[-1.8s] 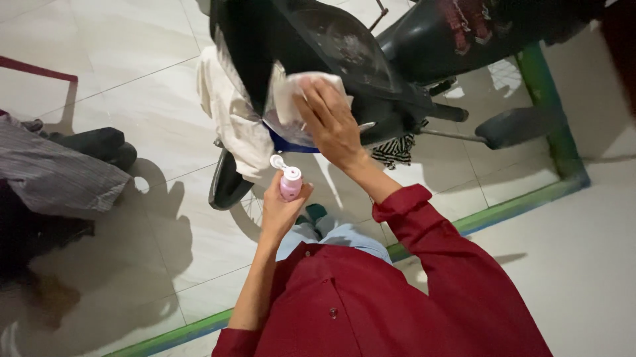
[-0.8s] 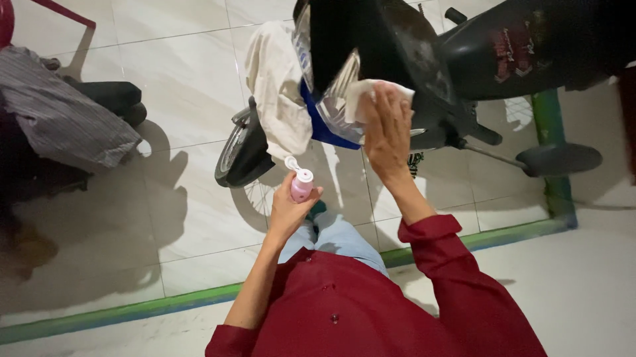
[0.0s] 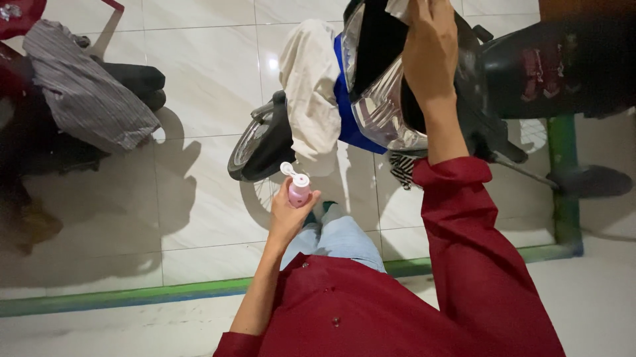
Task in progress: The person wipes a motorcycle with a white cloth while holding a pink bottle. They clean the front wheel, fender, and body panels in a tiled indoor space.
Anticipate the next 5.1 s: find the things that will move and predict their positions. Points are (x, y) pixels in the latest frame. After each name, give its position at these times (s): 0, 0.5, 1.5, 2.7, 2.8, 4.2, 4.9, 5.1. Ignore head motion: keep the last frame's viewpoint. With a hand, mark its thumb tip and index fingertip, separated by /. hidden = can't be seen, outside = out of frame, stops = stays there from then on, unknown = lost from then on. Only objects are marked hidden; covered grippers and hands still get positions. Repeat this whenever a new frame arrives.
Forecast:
small white wiping cloth: (399, 9) outside (460, 81) (470, 96) (466, 86) (466, 58) (474, 63) (469, 72)
pink bottle with white flip cap: (299, 190) (316, 186) (372, 168) (380, 171) (380, 172) (375, 168) (390, 149) (399, 130)
left hand: (319, 193)/(305, 183) (335, 190)/(320, 180) (392, 176)/(377, 164) (406, 178)/(389, 169) (405, 179)/(390, 169) (398, 173)/(385, 166) (413, 153)/(397, 149) (424, 133)/(401, 128)
right hand: (423, 16)/outside (427, 2)/outside (472, 94)/(456, 79) (474, 106)/(468, 103) (469, 94)/(465, 93) (470, 71)/(470, 67) (474, 73)/(479, 72) (461, 85)/(470, 81)

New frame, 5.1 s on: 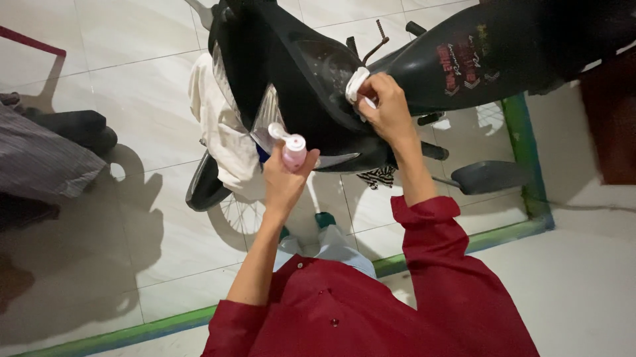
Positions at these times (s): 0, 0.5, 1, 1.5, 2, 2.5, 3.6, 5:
small white wiping cloth: (358, 85) (349, 62) (347, 72) (361, 83) (358, 70) (350, 66) (345, 68) (353, 72)
pink bottle with white flip cap: (294, 153) (295, 142) stops
left hand: (318, 153)/(297, 150) (313, 141)/(295, 138) stops
right hand: (354, 98)/(362, 93) (353, 74)/(355, 71) (348, 86)/(351, 84) (357, 91)/(363, 90) (356, 74)/(363, 75) (352, 75)/(356, 72) (344, 77)/(355, 70) (357, 85)/(361, 71)

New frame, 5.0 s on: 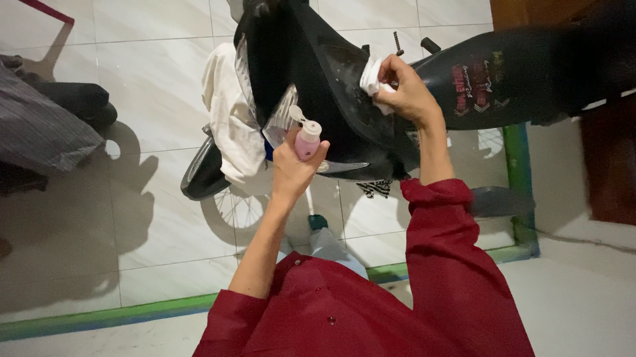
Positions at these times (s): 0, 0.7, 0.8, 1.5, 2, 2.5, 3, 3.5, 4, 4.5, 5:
small white wiping cloth: (374, 79) (370, 80) (372, 77) (366, 72) (368, 76) (368, 78) (378, 76) (376, 74) (370, 72) (362, 70) (386, 81)
right hand: (376, 92)/(382, 80) (367, 89)/(380, 80) (365, 81)/(382, 78) (368, 81)/(375, 75) (369, 86)/(377, 81) (369, 86)/(377, 80) (377, 83)/(385, 78) (375, 80)/(384, 74) (370, 78)/(380, 74) (362, 76)/(373, 72) (385, 88)/(392, 83)

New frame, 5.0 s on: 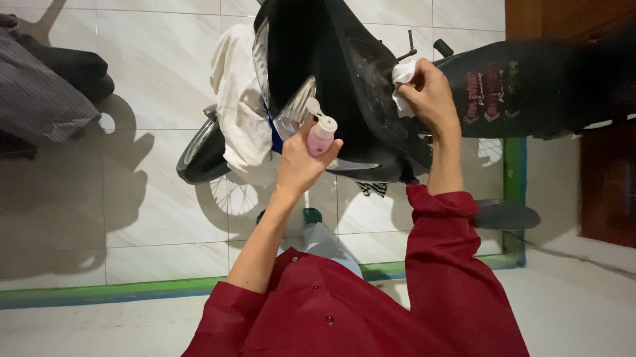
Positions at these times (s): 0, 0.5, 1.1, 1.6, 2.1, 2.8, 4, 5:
small white wiping cloth: (404, 81) (393, 72) (389, 70) (395, 86) (380, 100) (399, 89) (403, 128) (396, 123)
pink bottle with white flip cap: (321, 136) (320, 137) (321, 136) (320, 135) (315, 134) (314, 136) (307, 136) (308, 136)
right hand: (402, 88)/(410, 84) (387, 76)/(403, 74) (383, 69)/(401, 74) (389, 89)/(404, 91) (383, 112)/(389, 106) (393, 95)/(394, 89) (400, 137)/(407, 132) (389, 129)/(400, 124)

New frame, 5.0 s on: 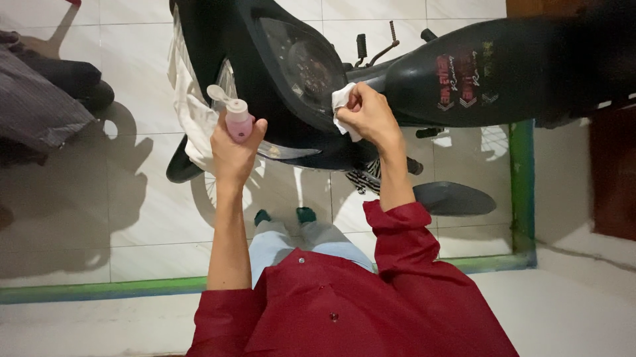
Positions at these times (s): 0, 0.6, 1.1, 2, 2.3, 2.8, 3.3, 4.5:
small white wiping cloth: (344, 107) (348, 107) (351, 106) (335, 93) (352, 104) (339, 82) (342, 69) (351, 103)
pink bottle with white flip cap: (238, 120) (241, 121) (241, 121) (246, 123) (245, 122) (255, 155) (262, 181) (249, 187)
left hand: (265, 124)/(247, 122) (266, 124)/(246, 118) (266, 126)/(247, 120) (266, 125)/(248, 124) (266, 125)/(247, 124) (274, 157)/(260, 148) (278, 182)/(267, 178) (265, 191)/(252, 184)
right hand: (337, 114)/(350, 109) (344, 114)/(352, 108) (346, 107)/(353, 105) (335, 97)/(345, 93) (349, 114)/(353, 106) (343, 90)/(337, 76) (349, 75)/(345, 68) (357, 106)/(353, 94)

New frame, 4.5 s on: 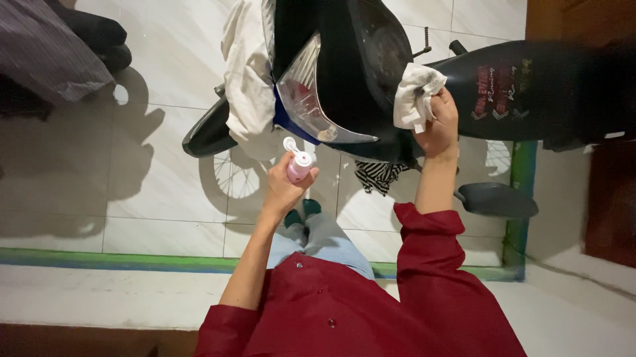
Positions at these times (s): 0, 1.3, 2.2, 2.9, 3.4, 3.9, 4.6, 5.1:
small white wiping cloth: (416, 96) (416, 53) (411, 62) (393, 34) (394, 94) (404, 106) (399, 50) (417, 129)
pink bottle with white flip cap: (299, 167) (293, 170) (328, 160) (340, 163) (351, 162) (352, 160) (352, 160) (356, 164)
left hand: (316, 172)/(302, 164) (310, 173)/(295, 170) (347, 165)/(330, 162) (358, 167)/(344, 163) (367, 167)/(352, 163) (370, 165)/(352, 162) (372, 161)/(353, 163) (375, 165)/(356, 164)
right hand: (422, 100)/(421, 87) (412, 61)/(416, 49) (407, 72)/(410, 65) (394, 52)/(396, 38) (398, 102)/(399, 93) (409, 111)/(408, 105) (407, 57)/(408, 49) (422, 130)/(417, 127)

